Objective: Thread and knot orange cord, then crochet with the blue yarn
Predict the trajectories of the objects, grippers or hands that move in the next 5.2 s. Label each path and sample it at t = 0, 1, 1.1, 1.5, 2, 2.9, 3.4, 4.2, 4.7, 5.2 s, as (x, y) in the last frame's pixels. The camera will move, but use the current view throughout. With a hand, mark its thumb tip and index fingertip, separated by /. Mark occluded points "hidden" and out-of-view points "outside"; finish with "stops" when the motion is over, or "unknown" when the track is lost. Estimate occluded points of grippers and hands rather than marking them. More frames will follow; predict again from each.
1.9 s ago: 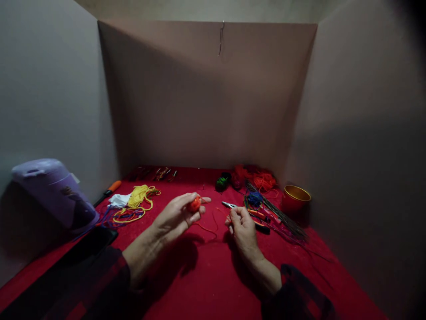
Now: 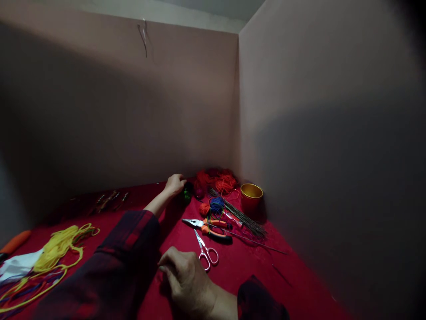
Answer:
length of orange cord: hidden hidden hidden hidden (89, 283) (83, 287) (67, 303) (103, 297) (113, 294) (114, 292)
blue yarn ball: (217, 205) (217, 205) (217, 205) (217, 205) (218, 201) (212, 197) (206, 200) (201, 204) (201, 204) (208, 199)
left hand: (187, 180)/(187, 180) (203, 196)/(204, 191) (204, 196)/(205, 192) (216, 196)/(214, 195) (215, 201)/(215, 199) (209, 199)/(213, 192) (206, 200)/(209, 192) (165, 281)/(169, 255) (165, 264)/(162, 272) (158, 258)/(159, 266)
right hand: (165, 270)/(158, 270) (168, 267)/(160, 266) (168, 267)/(160, 265) (169, 267)/(161, 267) (170, 266)/(161, 273) (167, 268)/(153, 269) (167, 267)/(166, 278) (171, 256)/(170, 253) (193, 212)/(191, 209) (213, 199)/(202, 199)

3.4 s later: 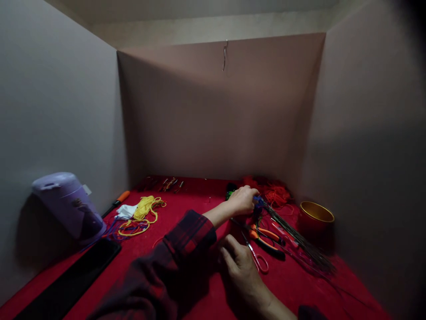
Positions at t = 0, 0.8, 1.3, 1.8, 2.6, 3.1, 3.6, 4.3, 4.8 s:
length of orange cord: (158, 241) (171, 264) (171, 261) (165, 252) (166, 256) (168, 258) (163, 265) (190, 281) (190, 281)
blue yarn ball: (258, 203) (257, 204) (257, 204) (258, 203) (270, 170) (277, 172) (278, 174) (255, 193) (318, 147)
left hand: (258, 202)/(262, 196) (227, 257)/(228, 239) (224, 244)/(219, 250) (216, 238)/(214, 244) (217, 238)/(216, 246) (218, 237)/(216, 247) (219, 241)/(218, 252) (266, 204)/(261, 198) (261, 203)/(260, 199)
right hand: (222, 248)/(221, 256) (229, 240)/(227, 237) (250, 210)/(245, 207) (264, 205)/(251, 201) (275, 172)/(273, 166) (280, 171)/(270, 169) (290, 174)/(270, 163) (264, 188)/(261, 181) (327, 145)/(328, 136)

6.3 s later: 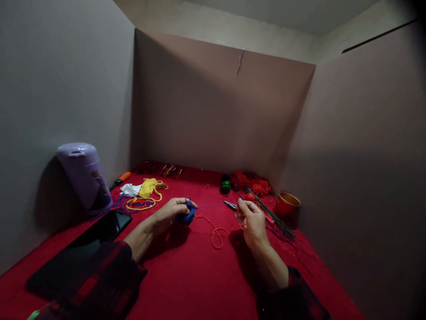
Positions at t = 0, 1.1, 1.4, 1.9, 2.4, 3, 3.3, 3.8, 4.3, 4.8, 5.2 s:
length of orange cord: (210, 225) (210, 225) (210, 225) (210, 225) (210, 225) (210, 225) (210, 225) (219, 232) (214, 241) (221, 240) (225, 233)
blue yarn ball: (186, 213) (186, 217) (187, 218) (187, 218) (187, 219) (187, 218) (187, 218) (188, 219) (199, 229) (206, 244) (203, 246)
orange and black pliers: (236, 209) (242, 211) (248, 206) stops
left hand: (189, 212)/(196, 208) (198, 204)/(197, 210) (200, 206)/(199, 211) (199, 206)/(199, 210) (199, 207)/(198, 212) (201, 208)/(198, 211) (201, 209)/(199, 212) (201, 209)/(199, 212) (218, 229)/(219, 219) (225, 233)/(221, 237) (222, 229)/(219, 233)
right hand: (240, 199)/(240, 205) (242, 216)/(240, 216) (247, 212)/(244, 213) (233, 240)/(238, 242) (237, 240)/(236, 240) (240, 241)/(240, 249) (241, 252)/(237, 246) (242, 247)/(237, 248) (234, 238)/(232, 241) (228, 232)/(225, 228) (223, 230)/(220, 226)

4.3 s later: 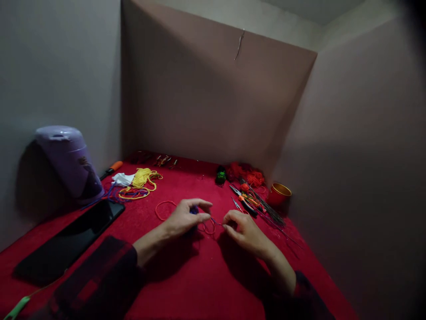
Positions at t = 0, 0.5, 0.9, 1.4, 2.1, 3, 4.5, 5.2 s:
length of orange cord: (208, 226) (211, 227) (213, 221) (215, 214) (214, 214) (218, 214) (224, 201) (226, 202)
blue yarn ball: (192, 216) (199, 230) (197, 232) (197, 235) (197, 235) (188, 226) (181, 231) (181, 231)
left hand: (212, 217)/(213, 207) (218, 220)/(214, 224) (216, 217)/(212, 220) (216, 219)/(214, 226) (216, 220)/(213, 226) (207, 218)/(205, 222) (193, 199)/(190, 209) (187, 200)/(180, 204)
right hand: (227, 225)/(225, 227) (222, 219)/(218, 216) (217, 218)/(214, 214) (217, 215)/(216, 219) (217, 218)/(214, 217) (259, 195)/(257, 195) (278, 191)/(279, 195) (287, 194)/(287, 198)

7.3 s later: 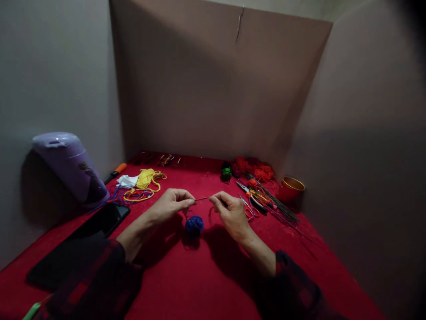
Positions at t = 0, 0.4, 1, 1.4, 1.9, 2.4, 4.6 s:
length of orange cord: (212, 203) (219, 201) (219, 201) (220, 209) (223, 213) (230, 214) (259, 223)
blue yarn ball: (194, 226) (219, 250) (219, 250) (208, 235) stops
small red-handled scissors: (250, 208) (250, 208) (250, 208) (250, 208) (250, 208) (250, 208) (219, 209)
left hand: (197, 203)/(195, 206) (195, 203)/(191, 206) (194, 207)/(191, 210) (190, 198)/(187, 202) (192, 202)/(190, 206) (194, 208)/(193, 212) (206, 217)/(205, 221)
right hand: (212, 196)/(212, 205) (221, 199)/(220, 207) (224, 198)/(222, 204) (230, 195)/(227, 193) (250, 206)/(250, 207) (270, 212)/(270, 214) (216, 214)/(217, 206)

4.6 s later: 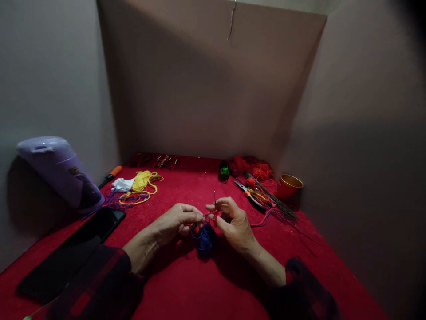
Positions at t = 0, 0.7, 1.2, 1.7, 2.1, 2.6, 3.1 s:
length of orange cord: (256, 224) (255, 226) (254, 227) (252, 227) (251, 226) (251, 226) (226, 210)
small red-handled scissors: (215, 212) (218, 210) (218, 208) (213, 216) (211, 216) (209, 221) (205, 227)
left hand: (203, 220)/(203, 224) (203, 220)/(201, 224) (201, 212)/(200, 212) (209, 215)/(208, 223) (209, 215)/(209, 213) (204, 207)/(202, 213) (193, 202)/(195, 207)
right hand: (213, 217)/(214, 208) (216, 213)/(219, 206) (216, 212)/(219, 205) (217, 218)/(212, 212) (214, 220)/(211, 213) (211, 224)/(209, 213) (210, 230)/(205, 219)

